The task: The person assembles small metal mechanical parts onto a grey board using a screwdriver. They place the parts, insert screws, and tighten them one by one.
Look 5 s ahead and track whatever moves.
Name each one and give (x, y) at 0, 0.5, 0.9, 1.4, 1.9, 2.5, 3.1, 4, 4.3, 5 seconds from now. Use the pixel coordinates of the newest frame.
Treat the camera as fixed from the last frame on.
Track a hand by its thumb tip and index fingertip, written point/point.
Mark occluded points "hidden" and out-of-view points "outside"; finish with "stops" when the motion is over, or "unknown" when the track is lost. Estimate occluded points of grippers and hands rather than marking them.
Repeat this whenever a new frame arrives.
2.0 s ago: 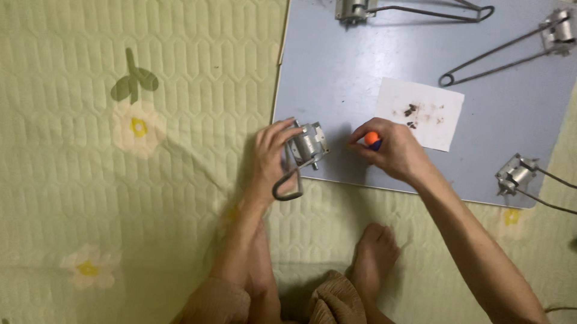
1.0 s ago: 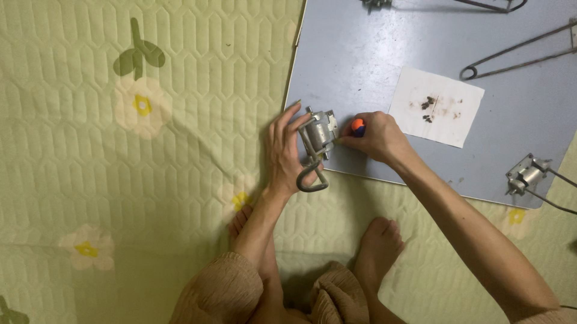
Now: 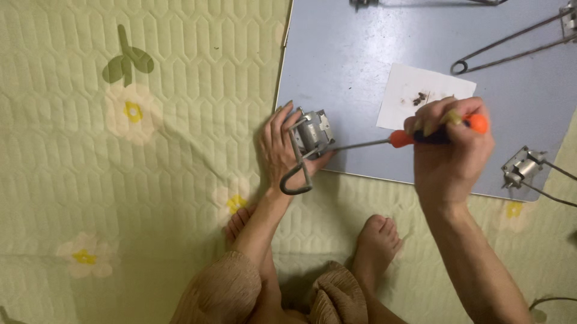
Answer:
orange and blue screwdriver: (415, 137) (404, 138) (402, 139) (392, 143) (385, 146) (383, 141) (365, 146) (392, 126) (379, 145) (376, 148)
right hand: (453, 125)/(452, 123) (439, 134)/(438, 131) (436, 138)/(435, 135) (421, 138)/(424, 140) (381, 144)/(396, 131) (388, 157)/(398, 129) (359, 167)/(358, 156) (420, 120)/(421, 95) (392, 159)/(388, 123) (375, 164)/(382, 130)

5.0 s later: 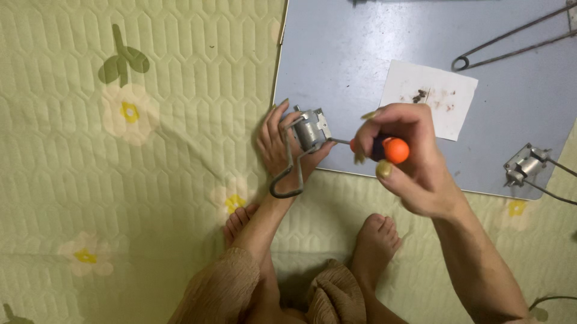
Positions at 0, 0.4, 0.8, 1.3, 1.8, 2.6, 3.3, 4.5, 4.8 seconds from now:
orange and blue screwdriver: (374, 147) (370, 160) (367, 136) (366, 163) (386, 142) (381, 148) (373, 144) (382, 138) (357, 150)
right hand: (373, 163)/(381, 128) (372, 178)/(373, 154) (358, 135)/(367, 123) (364, 176)/(375, 156) (358, 141)/(367, 119) (360, 135)/(395, 127) (389, 159)/(395, 135) (370, 143)/(415, 103) (396, 178)/(366, 156)

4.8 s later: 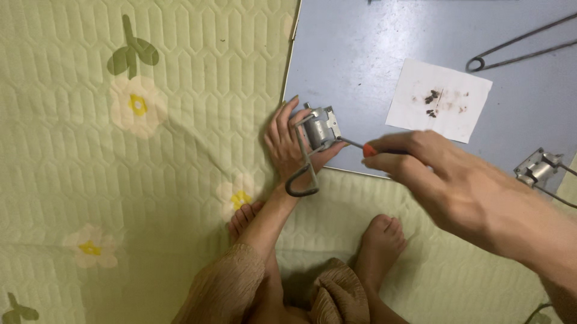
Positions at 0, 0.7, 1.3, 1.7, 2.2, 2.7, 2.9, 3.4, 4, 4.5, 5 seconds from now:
orange and blue screwdriver: (370, 150) (394, 138) (382, 158) (370, 155) (375, 154) (376, 153) (381, 150) (381, 187) (532, 222) outside outside
hinged metal wire table leg: (315, 142) (312, 144) (314, 145) (313, 145) (312, 143) (313, 141) (315, 140) (315, 143) (307, 143) (394, 116) (364, 116)
left hand: (346, 141)/(307, 111) (347, 144)/(306, 112) (347, 143)/(306, 113) (346, 141)/(306, 112) (346, 143)/(306, 111) (345, 144)/(306, 111) (348, 146)/(302, 110) (331, 130)/(314, 129) (295, 121)/(299, 132) (399, 135)/(371, 95) (384, 120)/(376, 89)
right hand: (408, 180)/(379, 157) (395, 153)/(421, 107) (391, 183)/(435, 176) (394, 183)/(379, 157) (373, 174)/(394, 147) (364, 162)/(390, 138) (363, 160)/(389, 138) (361, 206)/(377, 180) outside outside outside

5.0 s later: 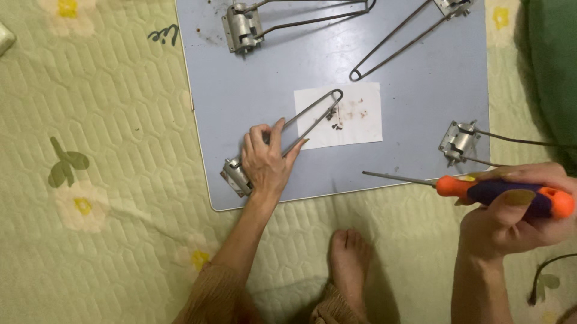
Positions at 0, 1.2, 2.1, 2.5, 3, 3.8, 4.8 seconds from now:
orange and blue screwdriver: (471, 190) (495, 183) (434, 180) (378, 194) (307, 169) (232, 143) (215, 153)
hinged metal wire table leg: (275, 147) (261, 160) (261, 160) (261, 160) (261, 160) (239, 172) (206, 196)
small dark screw: hidden (348, 114) (295, 120) (274, 126) (217, 168) hidden hidden
left hand: (302, 142)/(281, 120) (347, 122)/(340, 114) (286, 123)/(298, 120) (266, 127)/(278, 126) (204, 153)/(219, 151) (223, 174)/(224, 154) (230, 170)/(225, 157)
right hand: (522, 190)/(518, 178) (569, 196)/(537, 176) (473, 187)/(507, 211) (405, 225)/(430, 191) (330, 166)/(337, 151) (221, 142)/(224, 125) (206, 164)/(203, 143)

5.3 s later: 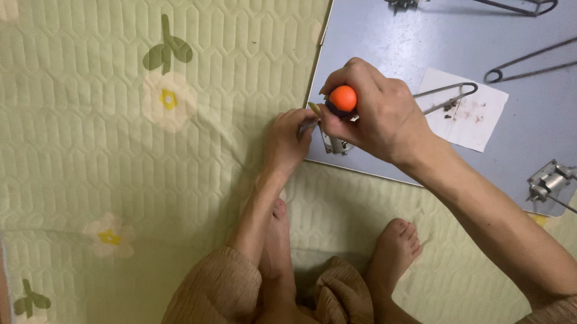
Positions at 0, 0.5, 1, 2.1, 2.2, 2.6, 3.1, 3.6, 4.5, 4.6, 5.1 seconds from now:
orange and blue screwdriver: (340, 103) (346, 110) (367, 117) (346, 115) (341, 121) (347, 128) (353, 114) (350, 118) (339, 131) (337, 139) (343, 122)
left hand: (309, 127)/(314, 112) (338, 120)/(331, 105) (359, 132)/(345, 109) (340, 122)/(327, 106) (336, 126)/(328, 108) (343, 119)/(340, 108) (356, 136)/(355, 102) (341, 126)/(344, 106) (342, 131)/(337, 115) (342, 126)/(329, 121) (342, 136)/(342, 125)
right hand: (323, 108)/(337, 86) (325, 122)/(357, 96) (349, 132)/(388, 115) (337, 146)/(350, 94) (369, 129)/(339, 99) (336, 133)/(381, 131) (363, 125)/(369, 104) (383, 116)/(351, 95) (339, 146)/(376, 126) (324, 142)/(366, 129) (355, 135)/(360, 114)

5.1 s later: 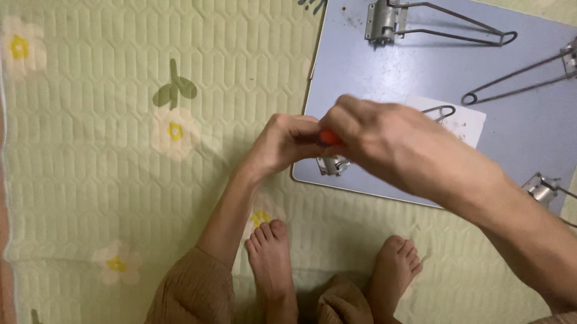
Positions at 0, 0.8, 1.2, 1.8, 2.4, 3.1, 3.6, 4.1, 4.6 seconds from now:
orange and blue screwdriver: (326, 138) outside (567, 200) (552, 195) (531, 180) (525, 192) (508, 189) (452, 182) (353, 148)
small dark screw: hidden hidden hidden (405, 98) (401, 100) (394, 107) (382, 107) (343, 138) hidden
left hand: (330, 150)/(329, 141) (423, 147)/(423, 139) (417, 147)/(419, 138) (402, 105)/(407, 104) (394, 103)/(401, 100) (388, 108)/(395, 104) (376, 114)/(381, 110) (314, 139)/(322, 133) (328, 167)/(331, 156)
right hand: (337, 148)/(340, 130) outside outside outside/(576, 209) outside/(556, 187) outside/(552, 198) (541, 210)/(535, 193) (476, 176)/(483, 172) (339, 157)/(349, 144)

